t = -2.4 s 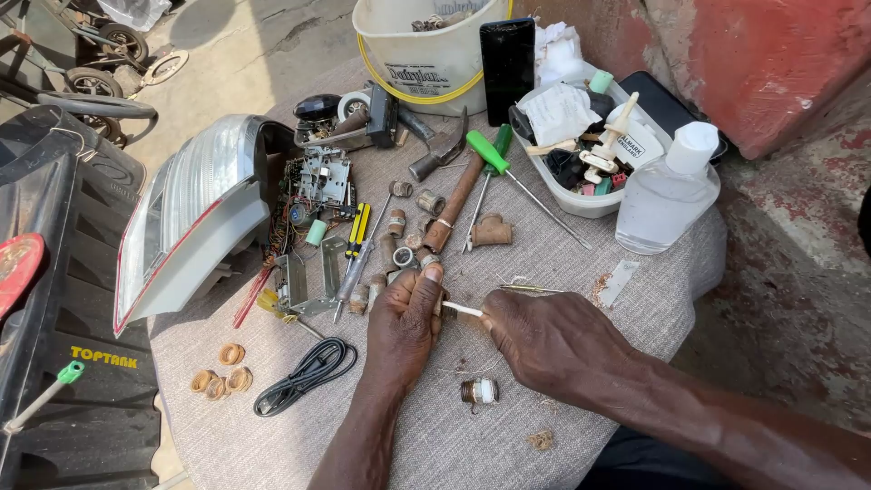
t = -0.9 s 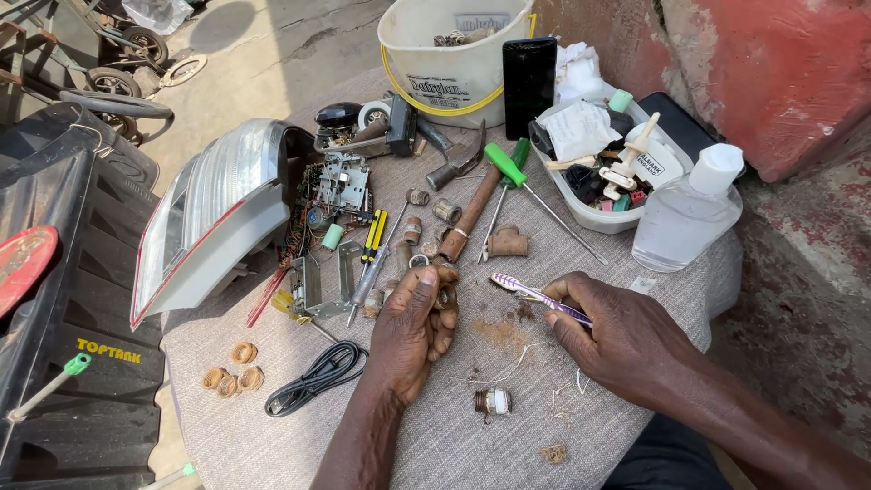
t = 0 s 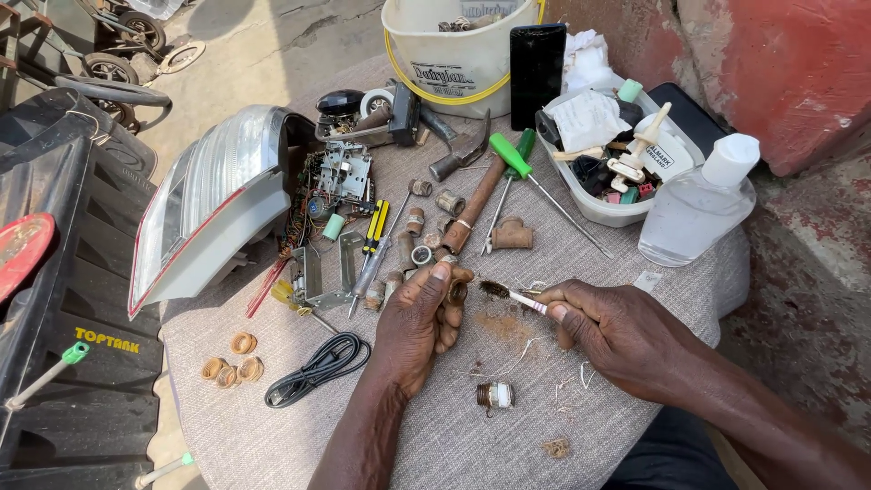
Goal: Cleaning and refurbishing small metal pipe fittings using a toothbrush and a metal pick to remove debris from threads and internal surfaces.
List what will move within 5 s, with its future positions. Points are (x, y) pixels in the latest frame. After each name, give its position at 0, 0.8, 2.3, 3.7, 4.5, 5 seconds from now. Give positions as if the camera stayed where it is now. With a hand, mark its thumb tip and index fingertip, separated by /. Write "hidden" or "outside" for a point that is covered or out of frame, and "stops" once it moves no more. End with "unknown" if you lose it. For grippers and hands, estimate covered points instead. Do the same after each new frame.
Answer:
purple and white toothbrush: (555, 313) (525, 297) (586, 283) (521, 296) (518, 303) (527, 338)
brownish brass ring fitting: (456, 291) (451, 295) (437, 293) (448, 288) (452, 286) (468, 305)
left hand: (444, 265)/(469, 277) (445, 265)/(453, 304) (420, 257)/(448, 292) (439, 266)/(448, 289) (435, 269)/(454, 288) (452, 284)/(477, 288)
right hand: (554, 310)/(534, 308) (542, 308)/(511, 290) (584, 289)/(577, 269) (540, 309)/(516, 295) (531, 318)/(508, 291) (527, 333)/(508, 382)

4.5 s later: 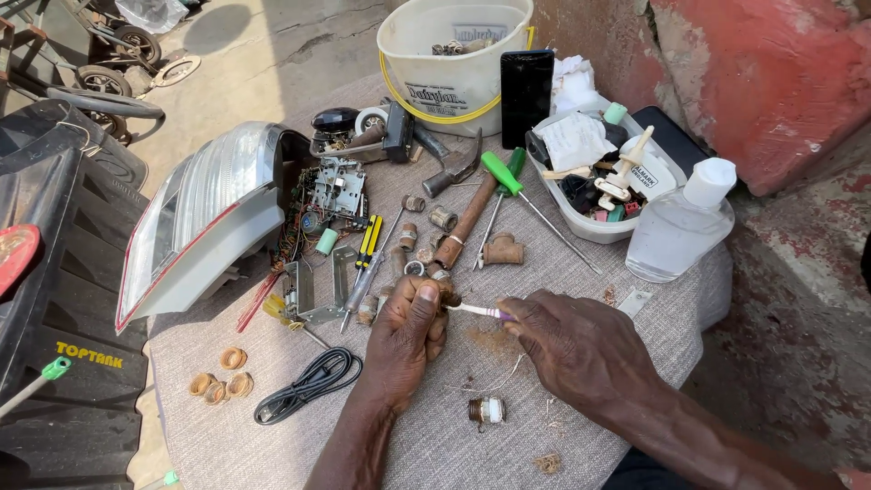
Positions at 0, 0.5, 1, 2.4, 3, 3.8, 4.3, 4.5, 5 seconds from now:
purple and white toothbrush: (512, 317) (520, 353) (515, 324) (521, 326) (508, 310) (509, 321) (506, 329) (506, 334) (499, 333)
brownish brass ring fitting: (446, 301) (462, 319) (448, 319) (432, 298) (438, 315) (441, 308) stops
left hand: (430, 284)/(449, 303) (446, 298)/(471, 302) (446, 284)/(449, 320) (408, 273)/(442, 288) (434, 279)/(435, 309) (425, 277)/(445, 304) (430, 282)/(448, 304) (429, 285)/(453, 303) (428, 284)/(441, 308)
right hand: (524, 332)/(502, 306) (520, 347)/(501, 397) (522, 345)/(512, 307) (528, 340)/(510, 318) (536, 319)/(510, 307) (519, 335)/(512, 317) (518, 337)/(518, 334) (507, 341)/(512, 330) (506, 337)/(528, 365)

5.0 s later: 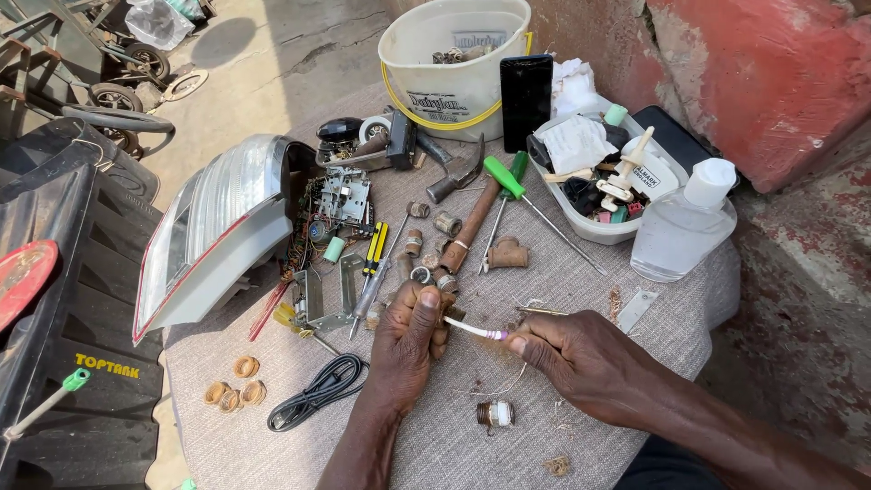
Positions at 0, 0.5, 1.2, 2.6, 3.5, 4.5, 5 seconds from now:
purple and white toothbrush: (504, 336) (524, 344) (535, 314) (524, 332) (557, 295) stops
brownish brass ring fitting: (449, 316) (455, 317) (432, 317) (438, 309) (423, 315) (422, 327) (457, 354)
threaded pipe nipple with white tape: (494, 414) (494, 414) (494, 414) (494, 414) (494, 414) (490, 392) (528, 333)
left hand: (432, 289)/(446, 313) (442, 295)/(463, 307) (415, 279)/(448, 305) (422, 287)/(434, 305) (398, 282)/(434, 303) (396, 288)/(435, 314) (462, 358)/(469, 340)
right hand: (510, 340)/(533, 367) (523, 328)/(533, 375) (549, 322)/(521, 299) (536, 326)/(520, 334) (568, 297)/(569, 287) (489, 418)/(478, 383) (525, 356)/(533, 322)

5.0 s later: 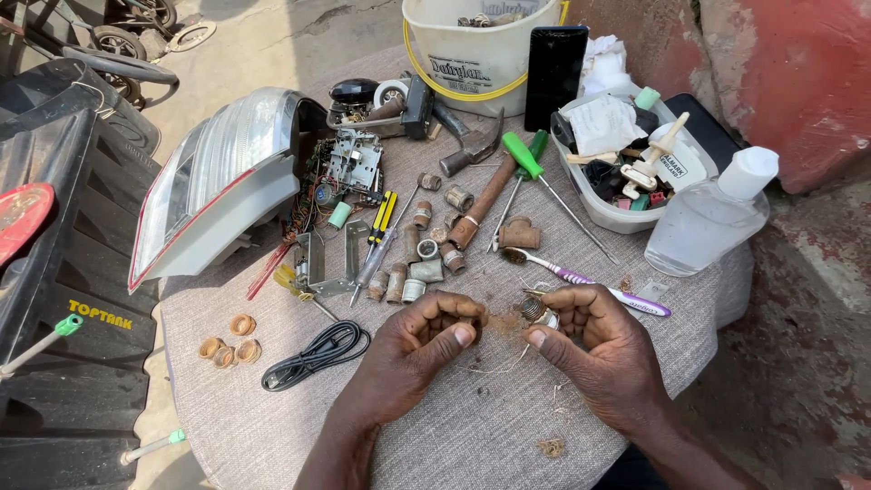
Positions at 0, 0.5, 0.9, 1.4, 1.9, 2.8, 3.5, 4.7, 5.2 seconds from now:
brownish brass ring fitting: (465, 329) (461, 350) (459, 361) (478, 357) (471, 354) (459, 349) (459, 349) (434, 340) (424, 343)
threaded pipe nipple with white tape: (539, 314) (528, 324) (528, 321) (526, 319) (533, 316) (577, 290) (575, 296) (567, 302) (565, 305)
left hand: (473, 334)/(481, 316) (460, 356)/(467, 351) (486, 354)/(489, 356) (514, 330)/(520, 334) (523, 345)/(524, 353) (539, 379)/(548, 329) (442, 376)/(426, 324) (429, 354)/(435, 318) (404, 347)/(437, 332)
right hand: (534, 337)/(545, 304) (524, 347)/(528, 311) (523, 344)/(533, 311) (539, 347)/(539, 312) (546, 330)/(538, 294) (595, 304)/(591, 276) (604, 297)/(583, 281) (585, 310)/(576, 284) (584, 311)/(574, 285)

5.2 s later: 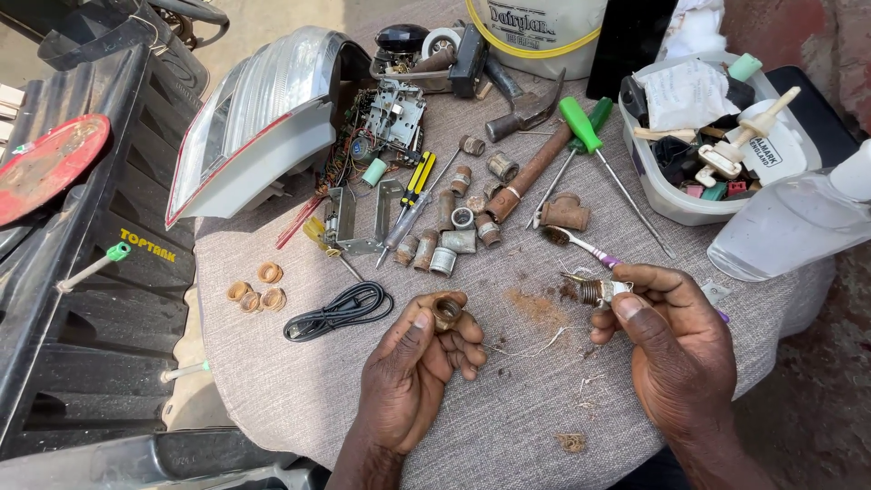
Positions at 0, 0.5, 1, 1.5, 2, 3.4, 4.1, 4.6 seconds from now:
brownish brass ring fitting: (446, 313) (462, 317) (481, 330) (481, 330) (479, 370) (479, 381) hidden hidden
threaded pipe nipple with white tape: (604, 293) (567, 309) (511, 326) (523, 322) (543, 315) (526, 345) (529, 320) (477, 315)
left hand: (425, 315)/(462, 303) (445, 323)/(467, 301) (477, 338)/(493, 317) (476, 338)/(490, 309) (502, 367)/(506, 360) (491, 365)/(495, 359) (531, 353)/(516, 301) (483, 326)/(490, 296)
right hand: (626, 302)/(618, 273) (579, 330)/(582, 292) (526, 346)/(522, 309) (545, 331)/(525, 296) (571, 310)/(536, 292) (548, 342)/(524, 329) (557, 343)/(553, 310) (609, 290)/(616, 250)

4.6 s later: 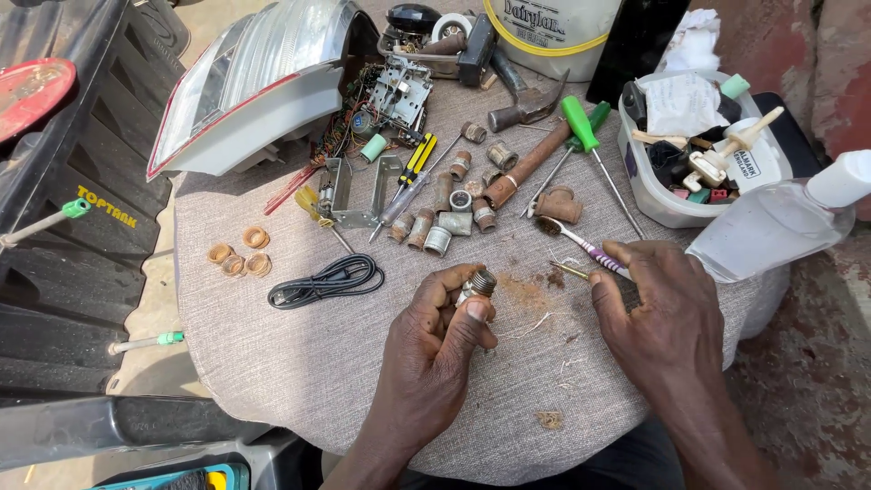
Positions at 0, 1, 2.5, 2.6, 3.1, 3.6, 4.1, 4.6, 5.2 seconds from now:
purple and white toothbrush: (610, 263) (528, 309) (626, 242) stops
threaded pipe nipple with white tape: (475, 289) (466, 281) (529, 299) (515, 281) (507, 294) (526, 333) stops
thin metal pick: (574, 272) (574, 272) (574, 272) (594, 257) (571, 297) (595, 308) (586, 302) (588, 304) (596, 311)
left hand: (482, 298)/(488, 273) (478, 288)/(472, 289) (534, 319)/(529, 283) (520, 300)/(515, 269) (513, 314)/(516, 282) (533, 349)/(528, 328) (550, 318)/(540, 318) (498, 283)/(520, 243) (530, 346)/(503, 308)
right hand: (596, 280)/(605, 243) (529, 324)/(522, 276) (624, 257)/(625, 223) (602, 269)/(604, 246) (578, 316)/(572, 300) (587, 324)/(565, 298) (589, 313)/(558, 302) (595, 308)/(573, 293) (583, 318)/(576, 301)

